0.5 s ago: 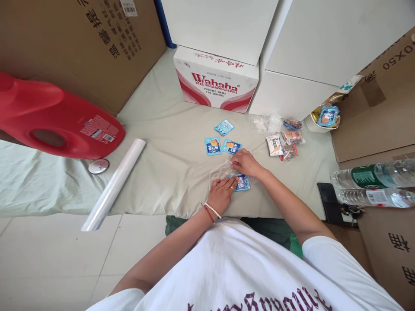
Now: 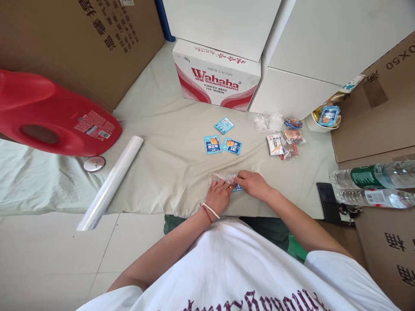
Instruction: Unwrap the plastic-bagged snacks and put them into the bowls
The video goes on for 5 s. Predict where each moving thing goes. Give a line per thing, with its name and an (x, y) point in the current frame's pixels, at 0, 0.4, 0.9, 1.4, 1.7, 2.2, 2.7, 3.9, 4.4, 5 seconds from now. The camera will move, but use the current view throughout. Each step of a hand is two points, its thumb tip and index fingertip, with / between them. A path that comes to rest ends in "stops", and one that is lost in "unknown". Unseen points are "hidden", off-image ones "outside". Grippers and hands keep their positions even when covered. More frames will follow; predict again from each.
blue snack packets: (237, 184) (234, 182) (235, 183) (241, 180) (241, 180) (243, 182) (243, 187) (282, 139) stops
clear plastic wrap sheet: (231, 178) (228, 183) (233, 186) (250, 185) (248, 184) (249, 191) (243, 190) (283, 139) hidden hidden
clear plastic wrap sheet: (261, 123) (261, 123) (261, 123) (261, 123) (261, 123) (261, 123) (261, 123) (261, 123) (258, 123) (250, 175)
left hand: (229, 189)/(237, 183) (205, 176)/(211, 175) (221, 184)/(218, 185) (237, 184)/(244, 179) (237, 184)/(244, 178) (240, 182)/(241, 176) (241, 183)/(241, 183) (206, 197)/(213, 194) (206, 201)/(214, 194) (220, 177)/(224, 178)
right hand: (237, 181)/(235, 183) (238, 190)/(229, 187) (240, 191)/(230, 185) (263, 182)/(255, 178) (254, 180)/(252, 176) (256, 194)/(258, 187) (248, 184)/(242, 182) (285, 140)/(284, 136) (256, 127)/(259, 125) (258, 175)/(257, 176)

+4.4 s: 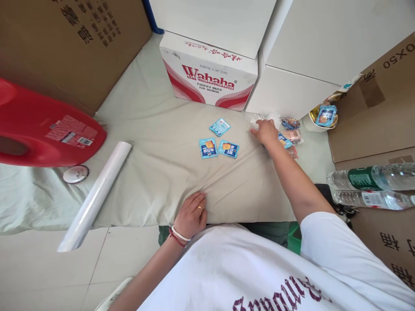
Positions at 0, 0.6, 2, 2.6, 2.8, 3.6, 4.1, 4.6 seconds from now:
clear plastic wrap sheet: (255, 124) (249, 181) (210, 190) (237, 202) (235, 199) (232, 188) stops
left hand: (203, 209)/(212, 201) (217, 185)/(222, 184) (196, 189)/(206, 194) (232, 200)/(229, 200) (228, 193)/(224, 200) (226, 198)/(219, 193) (203, 178)/(203, 183) (207, 195)/(213, 189)
right hand: (253, 128)/(256, 126) (257, 181)/(255, 181) (245, 152)/(240, 150) (250, 188)/(248, 186) (250, 183)/(250, 183) (250, 193)/(249, 196) (254, 182)/(255, 188) (256, 183)/(255, 186)

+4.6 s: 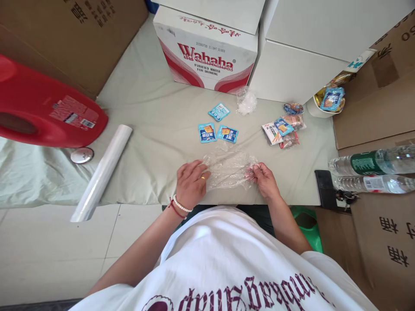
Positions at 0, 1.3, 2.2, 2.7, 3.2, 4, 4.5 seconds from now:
clear plastic wrap sheet: (230, 170) (232, 178) (228, 179) (235, 148) (231, 165) (231, 162) (279, 166)
left hand: (205, 177)/(211, 172) (213, 189)/(207, 168) (212, 157)/(206, 157) (183, 143)/(180, 151) (199, 180)/(199, 185) (198, 174)/(204, 171) (215, 178)/(215, 174)
right hand: (253, 166)/(253, 170) (261, 207)/(257, 203) (247, 161)/(251, 161) (279, 160)/(276, 156) (255, 184)/(248, 181) (254, 185)/(246, 182) (237, 180)/(227, 175)

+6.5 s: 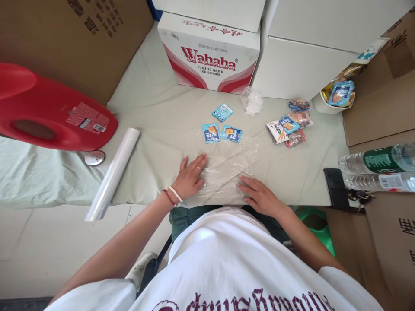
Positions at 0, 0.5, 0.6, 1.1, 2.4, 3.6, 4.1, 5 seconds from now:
three blue snack packets: (222, 129) (222, 129) (222, 128) hidden (224, 117) (277, 165) (301, 165) (230, 172)
left hand: (201, 178)/(210, 158) (212, 189)/(214, 172) (210, 188)/(214, 172) stops
right hand: (245, 199)/(235, 187) (248, 140)/(247, 133) (234, 136)/(237, 125) unknown

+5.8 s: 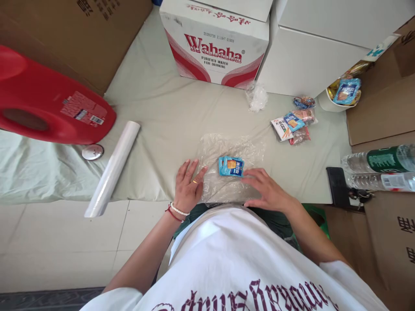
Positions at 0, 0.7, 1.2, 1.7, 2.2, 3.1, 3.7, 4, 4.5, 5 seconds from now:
clear plastic wrap sheet: (231, 168) (229, 162) (226, 155) (223, 160) (226, 164) (232, 165) (219, 157) (259, 139) (279, 111) hidden
three blue snack packets: (231, 167) (231, 167) (231, 167) (227, 164) (226, 162) (229, 164) (219, 158) (258, 140) (279, 112) (283, 111)
crumpled clear plastic wrap: (257, 97) (257, 97) (257, 97) (257, 97) (257, 97) (257, 97) (257, 97) (257, 97) (257, 97) (262, 103)
small crumpled plastic wrap: hidden hidden hidden hidden hidden hidden hidden hidden (257, 101) (265, 108)
left hand: (200, 181)/(207, 169) (209, 180)/(210, 177) (205, 158)/(195, 147) (205, 156)/(201, 153) (215, 159)/(217, 159) (232, 181)/(237, 167) (200, 183)/(206, 179) stops
right hand: (244, 200)/(238, 181) (247, 159)/(246, 161) (240, 143)/(241, 136) (231, 161)/(225, 162) (224, 175)/(218, 173) (244, 166)/(243, 167) (215, 165)/(221, 158) (268, 139)/(263, 130) (287, 95)/(286, 95) (266, 110)/(266, 110)

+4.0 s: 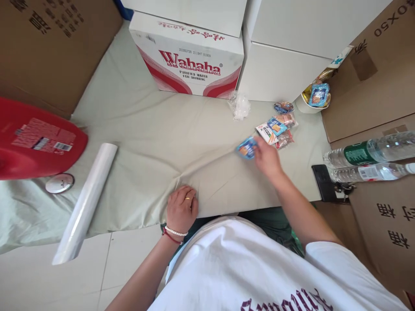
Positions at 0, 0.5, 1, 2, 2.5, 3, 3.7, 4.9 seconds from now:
clear plastic wrap sheet: (247, 148) (263, 118) hidden hidden hidden hidden hidden hidden
three blue snack packets: (247, 148) (263, 118) (267, 118) stops
crumpled clear plastic wrap: (239, 106) (239, 106) (246, 112) (226, 184) (194, 192) (188, 183) (226, 183) (239, 184)
small crumpled plastic wrap: hidden (242, 109) (250, 117) (260, 183) (283, 115) (277, 111) (267, 105) (267, 105)
left hand: (193, 197)/(198, 193) (193, 197)/(198, 192) (192, 198)/(197, 193) (227, 185)/(216, 184) (192, 192)/(182, 193) (185, 194)/(180, 188) (223, 184)/(215, 182) (234, 189)/(233, 188)
right hand: (256, 147)/(250, 139) (269, 102)/(268, 102) (251, 119)/(251, 119) (257, 187)/(257, 183) (277, 116)/(282, 118) (249, 101)/(254, 103) (233, 185)/(231, 182) (243, 183)/(242, 184)

